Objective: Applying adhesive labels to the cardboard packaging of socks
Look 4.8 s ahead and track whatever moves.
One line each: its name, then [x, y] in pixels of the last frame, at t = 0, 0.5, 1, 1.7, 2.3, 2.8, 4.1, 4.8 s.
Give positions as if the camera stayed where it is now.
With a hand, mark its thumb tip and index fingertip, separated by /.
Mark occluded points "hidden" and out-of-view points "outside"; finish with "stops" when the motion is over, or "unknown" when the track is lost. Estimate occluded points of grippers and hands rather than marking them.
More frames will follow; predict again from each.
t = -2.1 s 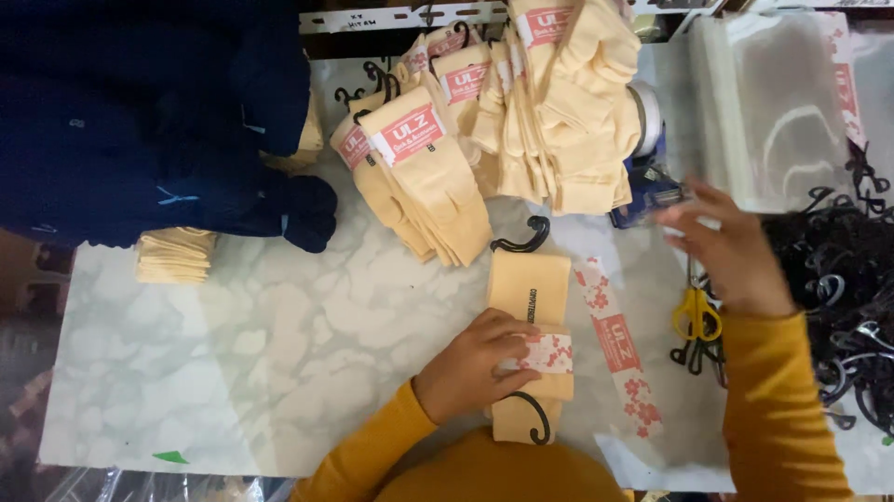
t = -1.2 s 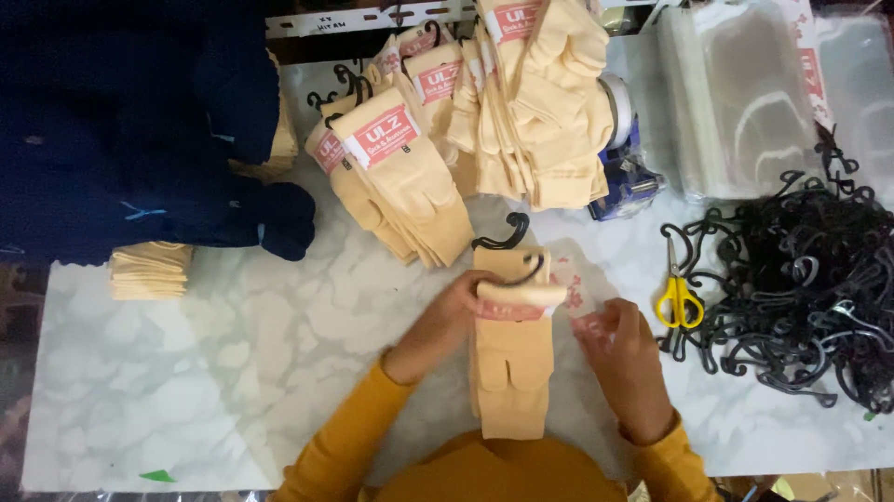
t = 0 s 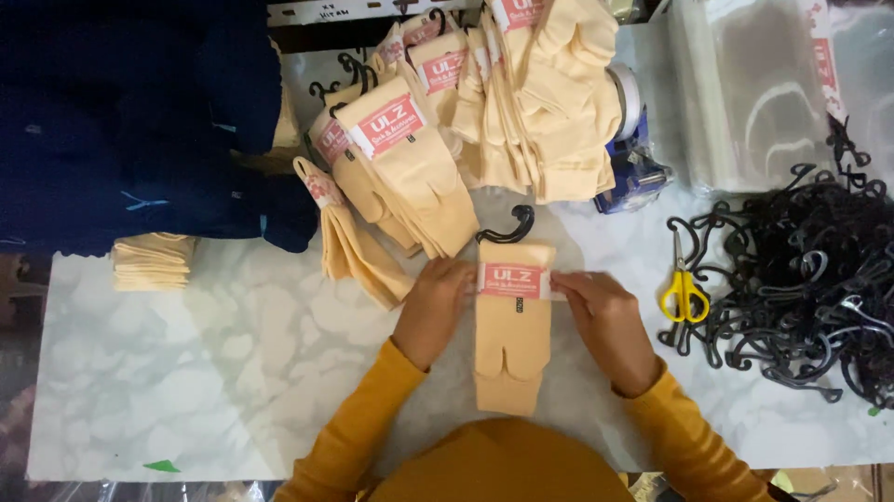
cream sock pair with black hook: [511, 326] [513, 330] [519, 364] [519, 365] [519, 340] [389, 164] stops
pink ULZ label strip: [513, 280] [516, 292] [521, 341] [523, 346] [519, 312] [363, 138] stops
left hand: [475, 276]/[480, 276] [493, 288]/[483, 260] [483, 346]/[509, 344] [523, 360]/[503, 355] [498, 284]/[517, 282] [405, 166]/[334, 99] [529, 277]/[548, 243] [569, 364]/[567, 278]
right hand: [564, 288]/[554, 279] [550, 302]/[559, 268] [633, 271]/[614, 264] [588, 280]/[570, 279] [551, 314]/[557, 313] outside unknown

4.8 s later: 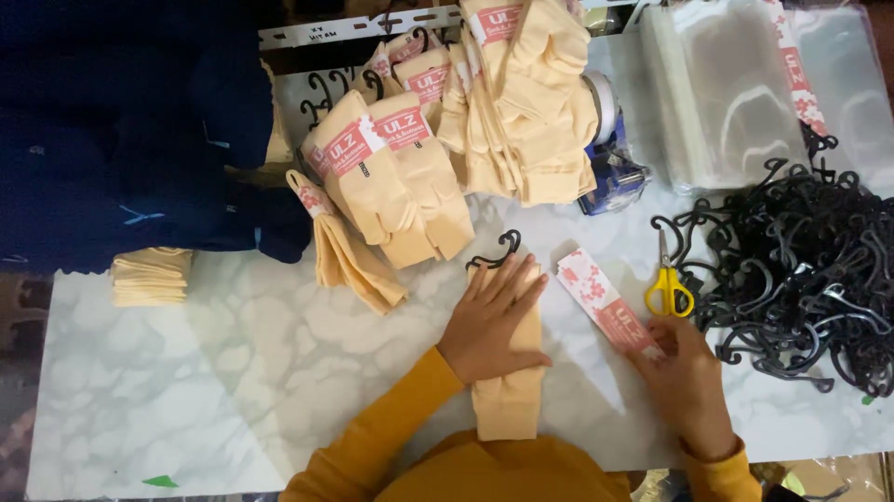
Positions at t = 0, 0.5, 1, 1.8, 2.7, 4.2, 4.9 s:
cream sock pair with black hook: [508, 356] [508, 356] [508, 356] [508, 356] [508, 376] [361, 198] [361, 198]
cream sock pair with black hook: hidden hidden hidden [509, 292] [509, 292] [509, 292] [506, 346]
pink ULZ label strip: hidden [621, 330] [503, 301] [515, 332] [519, 360] [328, 168] [328, 168]
pink ULZ label strip: hidden hidden hidden hidden hidden [551, 355] [511, 297]
stack of pink and white label strips: [619, 321] [584, 313] stops
left hand: [552, 363]/[545, 277] [525, 390]/[510, 306] [449, 301]/[446, 294] [467, 336]/[483, 325] [512, 375]/[495, 367] [506, 384]/[501, 299] [478, 294]/[468, 295]
right hand: [623, 352]/[655, 322] [641, 347]/[641, 345] [560, 307]/[550, 298] [546, 345]/[534, 326] [634, 209]/[632, 203] [599, 367]/[591, 358] [544, 308]/[549, 296]

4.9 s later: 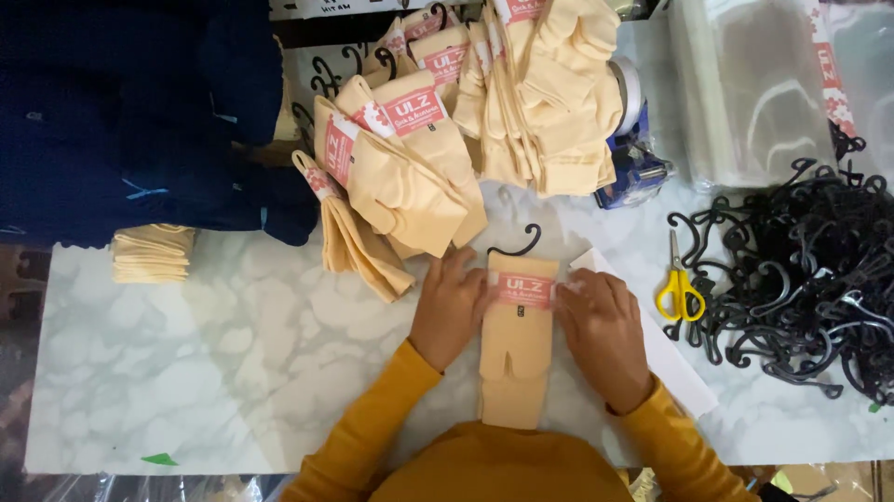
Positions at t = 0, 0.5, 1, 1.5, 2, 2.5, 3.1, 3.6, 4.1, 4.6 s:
cream sock pair with hook and pink label: [346, 234] [346, 234] [346, 234] [346, 234] [346, 234] [346, 234] [338, 238] [419, 136] [415, 143] [423, 158]
cream sock pair with black hook: [517, 339] [516, 347] [520, 373] [522, 376] [518, 379] [505, 363] [480, 135] stops
pink ULZ label strip: [522, 289] [525, 303] [528, 350] [531, 351] [526, 351] [502, 338] [448, 90] stops
clear plastic bags: [757, 89] [757, 89] [757, 89] [757, 89] [757, 89] [757, 89] [757, 89] [760, 86] [780, 56] [880, 29]
left hand: [491, 285]/[480, 285] [495, 299]/[492, 279] [491, 349]/[513, 347] [523, 366]/[514, 352] [526, 363]/[508, 356] [394, 302]/[403, 296] [344, 235]/[332, 223] [464, 164]/[441, 116] [471, 202]/[436, 138] [541, 265]/[522, 194]
right hand: [558, 302]/[563, 290] [560, 310]/[566, 291] [610, 343]/[578, 325] [658, 180]/[653, 179] [538, 349]/[540, 315] [529, 328]/[515, 311] [614, 222]/[610, 186] [773, 101]/[830, 77] [788, 81]/[852, 53] outside

